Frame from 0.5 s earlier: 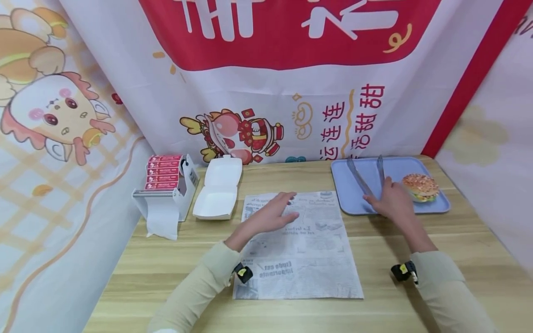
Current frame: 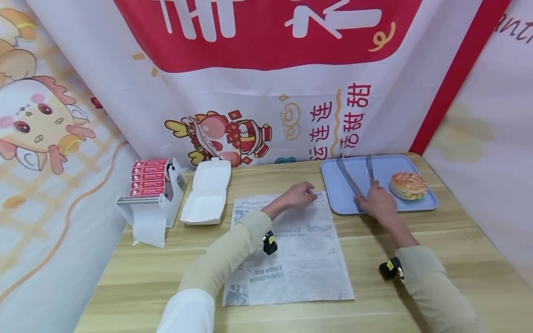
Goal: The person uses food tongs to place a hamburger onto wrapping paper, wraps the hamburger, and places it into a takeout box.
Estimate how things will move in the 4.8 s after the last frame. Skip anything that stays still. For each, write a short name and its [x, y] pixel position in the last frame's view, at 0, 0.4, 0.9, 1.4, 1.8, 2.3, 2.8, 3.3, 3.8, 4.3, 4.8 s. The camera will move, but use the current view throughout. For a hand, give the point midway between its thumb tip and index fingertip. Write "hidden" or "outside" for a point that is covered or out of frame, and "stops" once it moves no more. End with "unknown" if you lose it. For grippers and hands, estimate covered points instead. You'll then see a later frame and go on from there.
metal food tongs: [360, 179] [362, 177] [383, 167] [434, 188] [434, 196] [434, 204] [435, 204] [434, 203] [429, 203] [420, 202] [405, 203]
sesame bun hamburger: [408, 186] [408, 186] [408, 186] [408, 186] [408, 186] [409, 184] [410, 182] [410, 180] [406, 180] [396, 179] [381, 178]
left hand: [311, 191] [321, 187] [323, 192] [323, 192] [323, 192] [324, 192] [322, 190] [298, 208] [259, 237] [243, 253] [243, 255]
right hand: [362, 191] [368, 190] [386, 182] [439, 207] [442, 212] [439, 215] [441, 214] [441, 213] [434, 213] [425, 212] [414, 212]

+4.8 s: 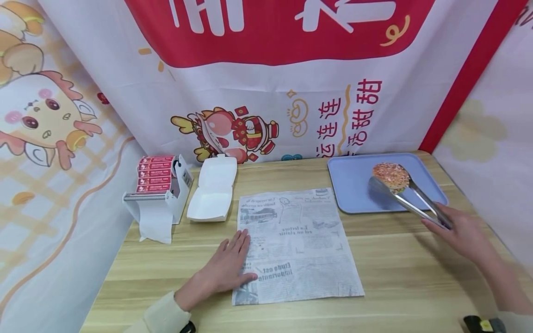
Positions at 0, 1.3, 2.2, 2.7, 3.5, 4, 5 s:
metal food tongs: [416, 203] [351, 227] [312, 245] [306, 247] [312, 245] [334, 231] [374, 193]
sesame bun hamburger: [391, 177] [324, 203] [290, 218] [285, 220] stops
right hand: [424, 211] [360, 233] [318, 252] [311, 252] [322, 256] [344, 243] [378, 209]

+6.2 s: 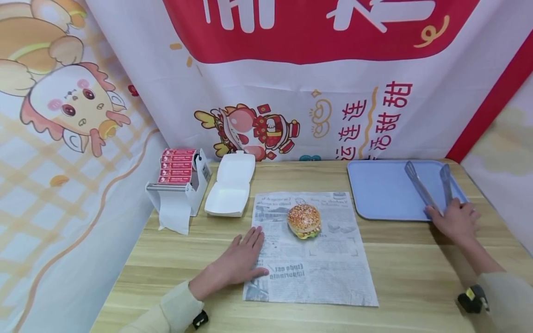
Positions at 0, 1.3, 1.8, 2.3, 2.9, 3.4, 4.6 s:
newsprint-patterned wrapping paper: [307, 247] [307, 246] [310, 243] [301, 241] stops
left hand: [263, 251] [251, 219] [262, 224] [258, 221] [251, 222] [255, 226] [270, 220]
right hand: [437, 207] [287, 194] [293, 193] [292, 192] [295, 188] [287, 192] [291, 192]

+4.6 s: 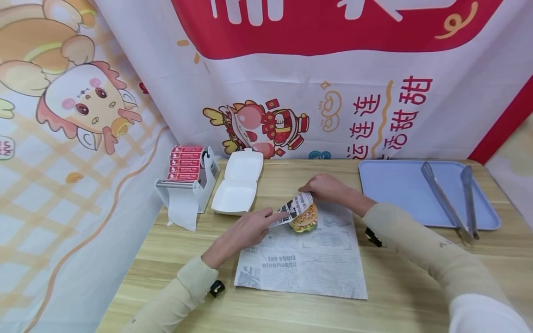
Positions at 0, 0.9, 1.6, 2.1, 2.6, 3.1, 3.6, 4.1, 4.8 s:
sesame bun hamburger: [304, 217] [307, 224] [305, 226] [304, 225] [301, 229] [298, 230] hidden hidden hidden
newsprint-patterned wrapping paper: [306, 242] [310, 243] [309, 242] [308, 239] [305, 242] [298, 243] [296, 228] stops
left hand: [275, 220] [302, 216] [303, 215] [304, 210] [305, 213] [304, 214] [297, 213] [280, 202] [283, 212]
right hand: [299, 192] [316, 191] [340, 262] [333, 259] [337, 250] [326, 233] [309, 209] [301, 206] [300, 205]

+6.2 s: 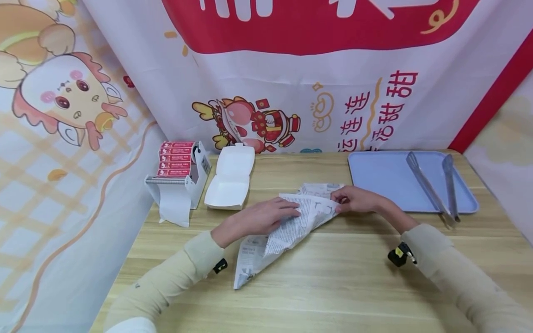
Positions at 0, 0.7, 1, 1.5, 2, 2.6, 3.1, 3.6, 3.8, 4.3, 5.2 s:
left hand: [288, 218] [298, 220] [299, 218] [295, 214] [297, 201] [299, 203] [301, 204] stops
right hand: [330, 209] [326, 208] [326, 195] [316, 210] [314, 231] [332, 247] unknown

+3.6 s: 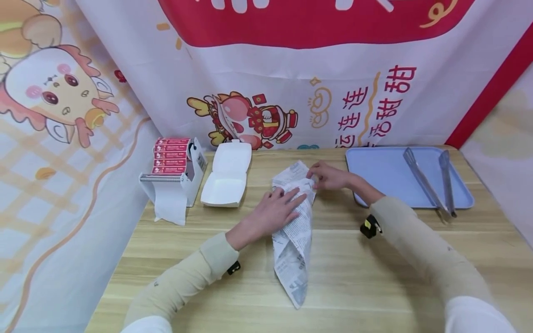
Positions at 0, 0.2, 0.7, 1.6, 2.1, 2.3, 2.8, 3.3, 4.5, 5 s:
left hand: [299, 204] [299, 206] [299, 207] [300, 205] [290, 201] [284, 196] [280, 194] [280, 196] [283, 196] [277, 195]
right hand: [306, 183] [307, 187] [309, 188] [310, 171] [293, 206] [293, 206] [303, 191] [305, 188] [293, 195] [290, 199]

